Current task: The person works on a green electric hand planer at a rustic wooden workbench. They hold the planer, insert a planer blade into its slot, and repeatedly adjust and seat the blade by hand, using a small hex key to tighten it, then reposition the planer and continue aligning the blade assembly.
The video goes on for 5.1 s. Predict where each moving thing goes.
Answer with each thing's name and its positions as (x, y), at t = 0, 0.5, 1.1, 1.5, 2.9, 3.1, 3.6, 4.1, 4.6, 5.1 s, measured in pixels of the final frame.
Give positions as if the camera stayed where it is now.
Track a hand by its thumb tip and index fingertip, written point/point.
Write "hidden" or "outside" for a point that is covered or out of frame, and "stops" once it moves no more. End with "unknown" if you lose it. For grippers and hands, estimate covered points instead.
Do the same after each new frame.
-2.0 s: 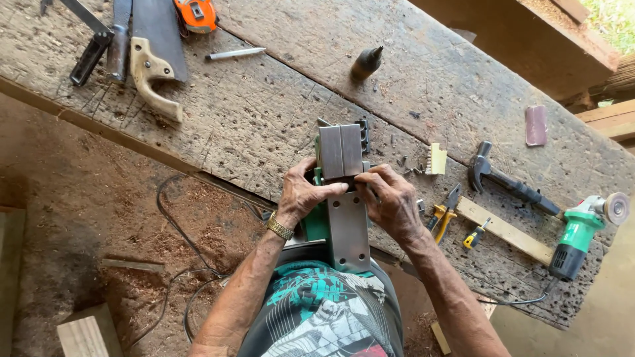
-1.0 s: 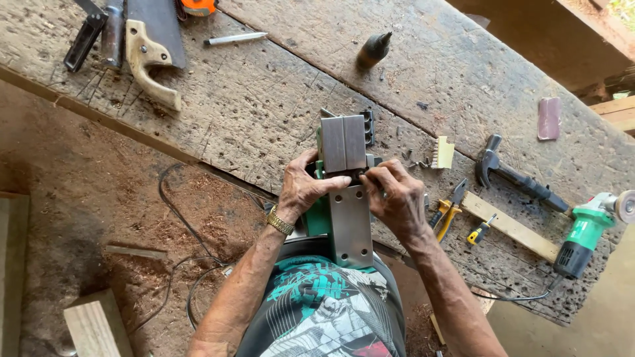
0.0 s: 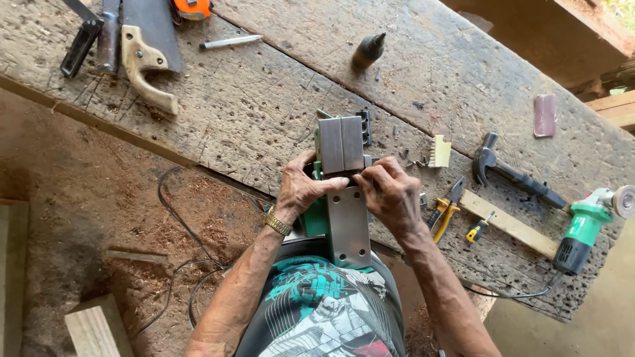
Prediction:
small blade clamp bolt: hidden hidden hidden hidden (406, 182) (414, 176) (325, 180) stops
left hand: (348, 181)/(331, 158) (343, 179)/(329, 155) (345, 185)/(333, 155) (343, 184)/(332, 155) (342, 187)/(326, 157) (329, 185)/(318, 158) stops
right hand: (359, 174)/(364, 177) (360, 173)/(358, 175) (359, 178)/(359, 182) (359, 175)/(357, 177) (403, 184)/(409, 179) (412, 179)/(417, 175) (330, 183)/(326, 179) (329, 176)/(322, 171) (329, 181)/(319, 183) (327, 166)/(345, 182)

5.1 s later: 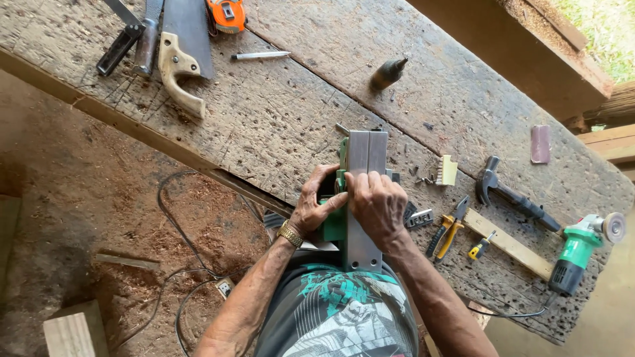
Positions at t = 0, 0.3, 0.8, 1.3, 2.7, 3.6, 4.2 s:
right hand: (349, 176)/(365, 192) (349, 198)/(357, 181) (357, 187)/(352, 187) (344, 191)/(371, 195) (351, 184)/(363, 192) (345, 187)/(364, 189) (346, 185)/(363, 186)

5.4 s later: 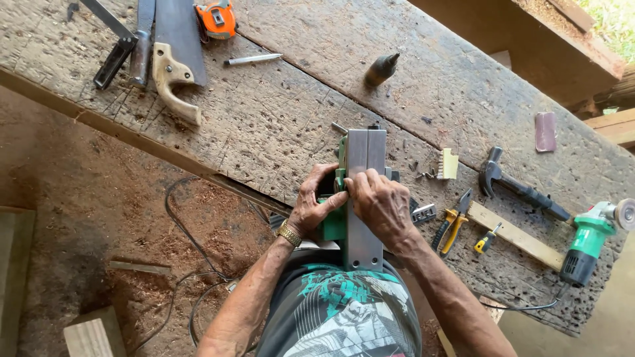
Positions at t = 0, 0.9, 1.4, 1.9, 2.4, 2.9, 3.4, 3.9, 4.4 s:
right hand: (350, 180)/(364, 189) (347, 181)/(357, 184) (357, 183)/(355, 185) (354, 183)/(355, 186) (354, 184)/(358, 185) (352, 185)/(353, 184) (351, 182)/(355, 183) (351, 178)/(357, 182) (349, 181)/(350, 186)

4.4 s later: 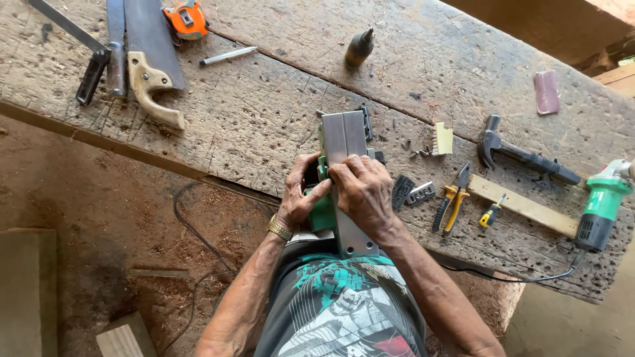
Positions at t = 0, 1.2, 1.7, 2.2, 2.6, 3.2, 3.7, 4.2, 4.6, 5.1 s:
green electric hand planer: (344, 184) (339, 189) (347, 167) (346, 162) (341, 165) (337, 170) (339, 172) (340, 185) (336, 188) (335, 188)
left hand: (333, 181)/(323, 152) (336, 182)/(319, 156) (317, 170)/(311, 143) (314, 173)/(310, 148) (314, 173)/(308, 150) (316, 175)/(310, 151) (316, 178)/(311, 153) (326, 183)/(315, 158) (332, 181)/(315, 156) (331, 182)/(315, 157)
right hand: (331, 168)/(333, 173) (351, 179)/(348, 173) (377, 161)/(364, 141) (367, 140)/(371, 144) (354, 140)/(369, 145) (348, 156)/(348, 144) (363, 152)/(351, 154) (349, 171)/(366, 162) (333, 172)/(355, 176) (334, 180)/(360, 179)

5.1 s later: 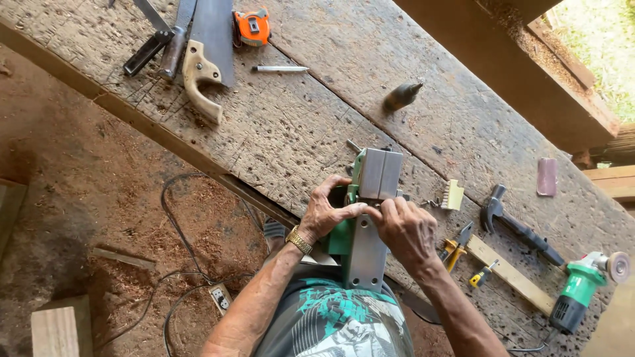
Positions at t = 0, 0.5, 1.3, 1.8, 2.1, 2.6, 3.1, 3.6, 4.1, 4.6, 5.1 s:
right hand: (368, 209)/(390, 214) (375, 207)/(384, 209) (381, 210)/(385, 210) (385, 205)/(387, 211) (377, 206)/(386, 205) (374, 205)/(388, 209) (376, 206)/(388, 206) (378, 207)/(386, 211) (377, 208)/(387, 210) (387, 206)/(388, 206) (383, 204)/(382, 207)

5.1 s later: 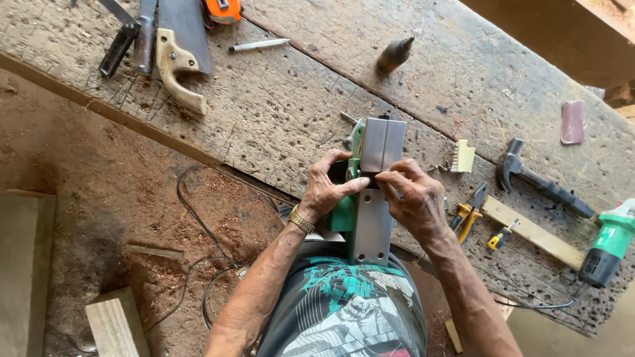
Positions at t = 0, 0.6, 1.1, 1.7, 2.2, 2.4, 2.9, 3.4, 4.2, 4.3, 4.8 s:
green electric hand planer: (368, 191) (370, 191) (371, 191) (369, 191) (366, 188) (368, 189) (365, 191) (357, 190) (356, 192) (355, 190) (361, 188)
metal T-handle hex wrench: (349, 119) (349, 119) (349, 119) (349, 119) (349, 119) (349, 119) (349, 119) (349, 119) (387, 109) (419, 118) (380, 177)
small blade clamp bolt: hidden hidden hidden (390, 180) (384, 177) (386, 179) (377, 175) hidden hidden hidden hidden
left hand: (368, 184)/(354, 159) (368, 184)/(354, 158) (367, 181)/(354, 157) (366, 182)/(352, 158) (364, 180)/(350, 157) (365, 184)/(349, 159) (367, 180)/(341, 159) (364, 182)/(334, 164) (362, 182)/(332, 164) (362, 178)/(332, 162) (368, 180)/(337, 163)
right hand: (380, 177)/(380, 180) (379, 178)/(378, 178) (377, 177)/(378, 178) (398, 179)/(397, 177) (389, 173)/(387, 174) (389, 197)/(415, 175) (349, 232)/(391, 175) (374, 216)/(371, 191) (388, 118)/(390, 112) (413, 125)/(411, 121) (375, 181)/(373, 174)

